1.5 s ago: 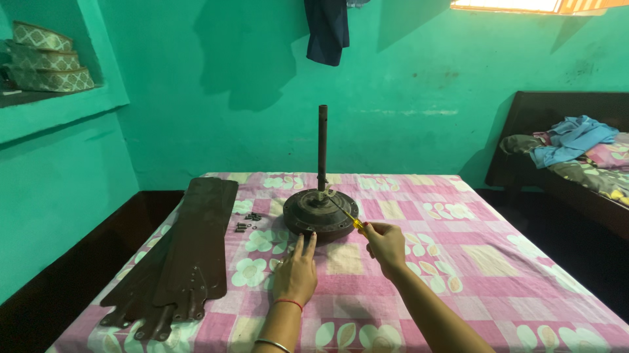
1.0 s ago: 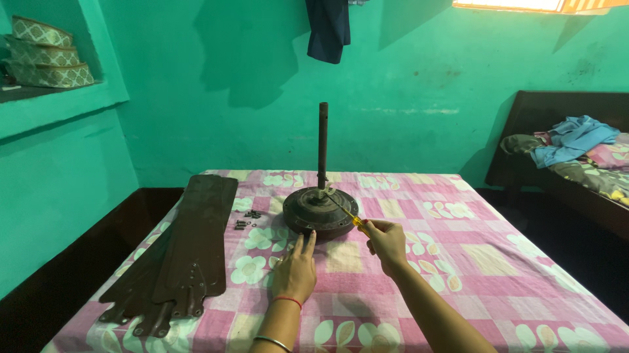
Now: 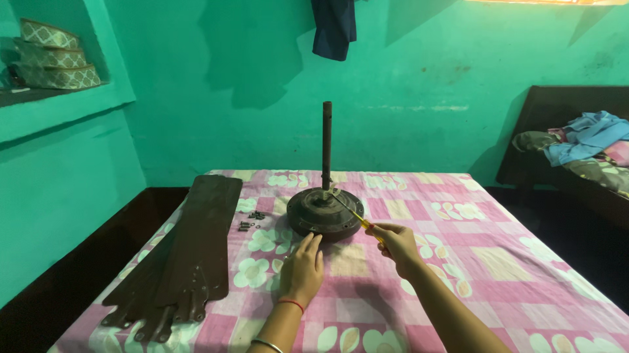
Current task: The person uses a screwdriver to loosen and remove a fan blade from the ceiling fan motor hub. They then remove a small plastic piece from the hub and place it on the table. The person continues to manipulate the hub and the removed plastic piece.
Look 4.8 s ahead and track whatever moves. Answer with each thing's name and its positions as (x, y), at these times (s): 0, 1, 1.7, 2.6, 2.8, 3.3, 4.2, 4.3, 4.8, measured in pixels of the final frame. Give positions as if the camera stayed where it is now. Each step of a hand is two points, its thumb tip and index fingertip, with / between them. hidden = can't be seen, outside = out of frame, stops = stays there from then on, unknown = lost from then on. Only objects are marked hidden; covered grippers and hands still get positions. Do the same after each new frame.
yellow-handled screwdriver: (365, 223) (363, 231) stops
left hand: (319, 252)/(318, 234) (326, 194)/(322, 188) stops
right hand: (372, 230)/(367, 230) (375, 241)/(370, 235) (374, 239)/(368, 232) (375, 235)/(366, 234) (373, 238)/(366, 233) (372, 242)/(367, 239) (372, 242)/(363, 247) (374, 246)/(367, 244) (376, 243)/(368, 240)

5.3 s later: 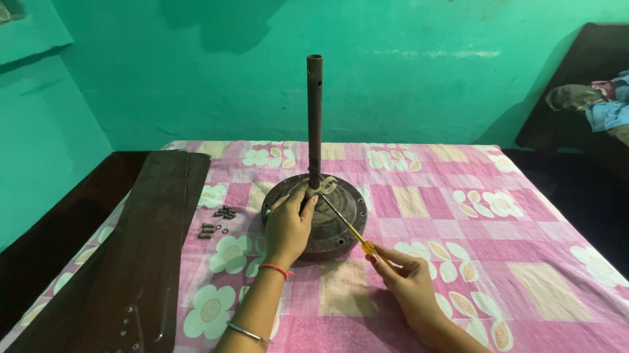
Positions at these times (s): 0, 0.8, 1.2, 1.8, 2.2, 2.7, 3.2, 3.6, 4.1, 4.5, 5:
right hand: (374, 258)/(369, 248) (374, 264)/(374, 244) (379, 262)/(370, 249) (375, 264)/(372, 247) (373, 266)/(370, 252) (373, 263)/(376, 247) (373, 269)/(378, 251) (377, 270)/(381, 251) stops

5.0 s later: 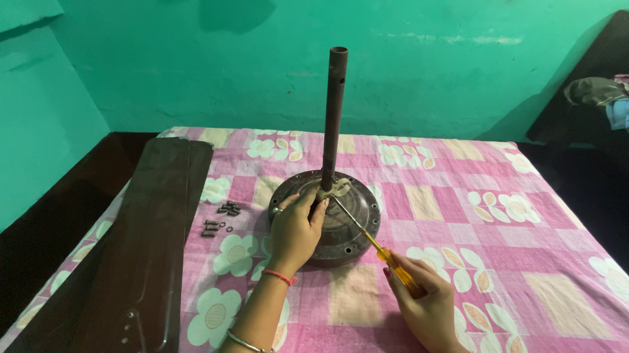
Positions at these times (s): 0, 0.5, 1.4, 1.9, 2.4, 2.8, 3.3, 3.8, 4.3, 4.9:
right hand: (389, 275)/(392, 253) (391, 271)/(393, 255) (390, 272)/(385, 258) (388, 272)/(384, 253) (394, 266)/(379, 259) (393, 266)/(378, 266) (387, 276)/(391, 255) stops

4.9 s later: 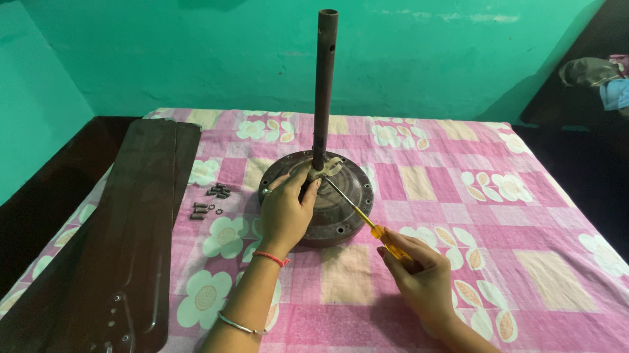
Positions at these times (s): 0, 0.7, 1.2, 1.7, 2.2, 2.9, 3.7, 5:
yellow-handled screwdriver: (372, 227) (370, 229) (371, 228) (373, 226) (372, 225) (374, 224) (388, 249) (399, 245)
right hand: (381, 253)/(385, 231) (382, 255)/(383, 233) (380, 252)/(383, 230) (381, 252)/(385, 230) (384, 252)/(385, 231) (384, 246)/(388, 225) (409, 248)/(405, 230) (323, 180)/(329, 173)

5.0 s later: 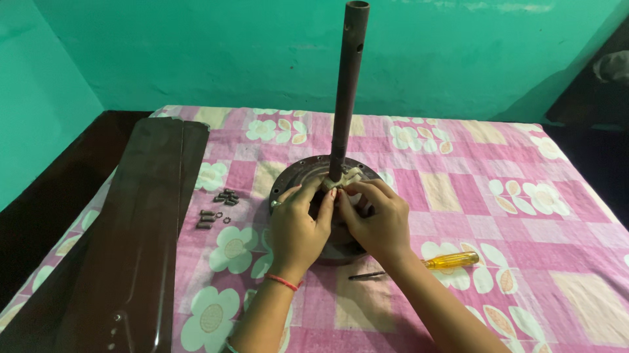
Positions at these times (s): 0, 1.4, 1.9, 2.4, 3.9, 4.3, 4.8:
small beige plastic piece: (342, 179) (346, 189) (335, 197) (333, 196) (198, 186) (198, 194) (205, 195)
left hand: (333, 191)/(330, 176) (333, 199)/(329, 182) (338, 208)/(331, 189) (333, 207)/(327, 192) (191, 198)/(185, 196) (191, 205)/(188, 203) (197, 205)/(190, 204)
right hand: (342, 194)/(348, 187) (370, 191)/(373, 184) (365, 194)/(371, 191) (365, 196)/(368, 190) (232, 235)/(230, 231) (231, 230)/(228, 226) (230, 236)/(228, 230)

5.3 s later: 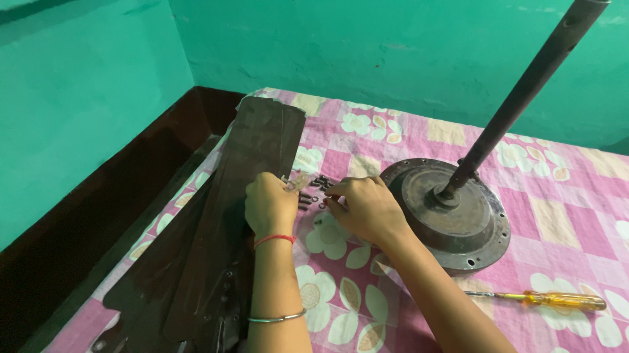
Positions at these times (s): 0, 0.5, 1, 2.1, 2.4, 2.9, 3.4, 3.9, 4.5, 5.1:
left hand: (295, 190)/(283, 191) (316, 165)/(307, 164) (377, 175)/(370, 166) (372, 187)/(375, 180) (367, 198)/(371, 185) (371, 184)/(374, 172) (378, 192)/(376, 179) (374, 186)/(376, 176) (380, 196)/(376, 177) (463, 189)/(465, 157)
right hand: (330, 202)/(328, 196) (337, 186)/(339, 183) (395, 230)/(391, 218) (466, 235)/(474, 217) (444, 241)/(488, 210) (446, 221)/(477, 195) (483, 218)/(497, 198) (478, 217)/(491, 200) (496, 231)/(503, 208) (484, 162)/(469, 171)

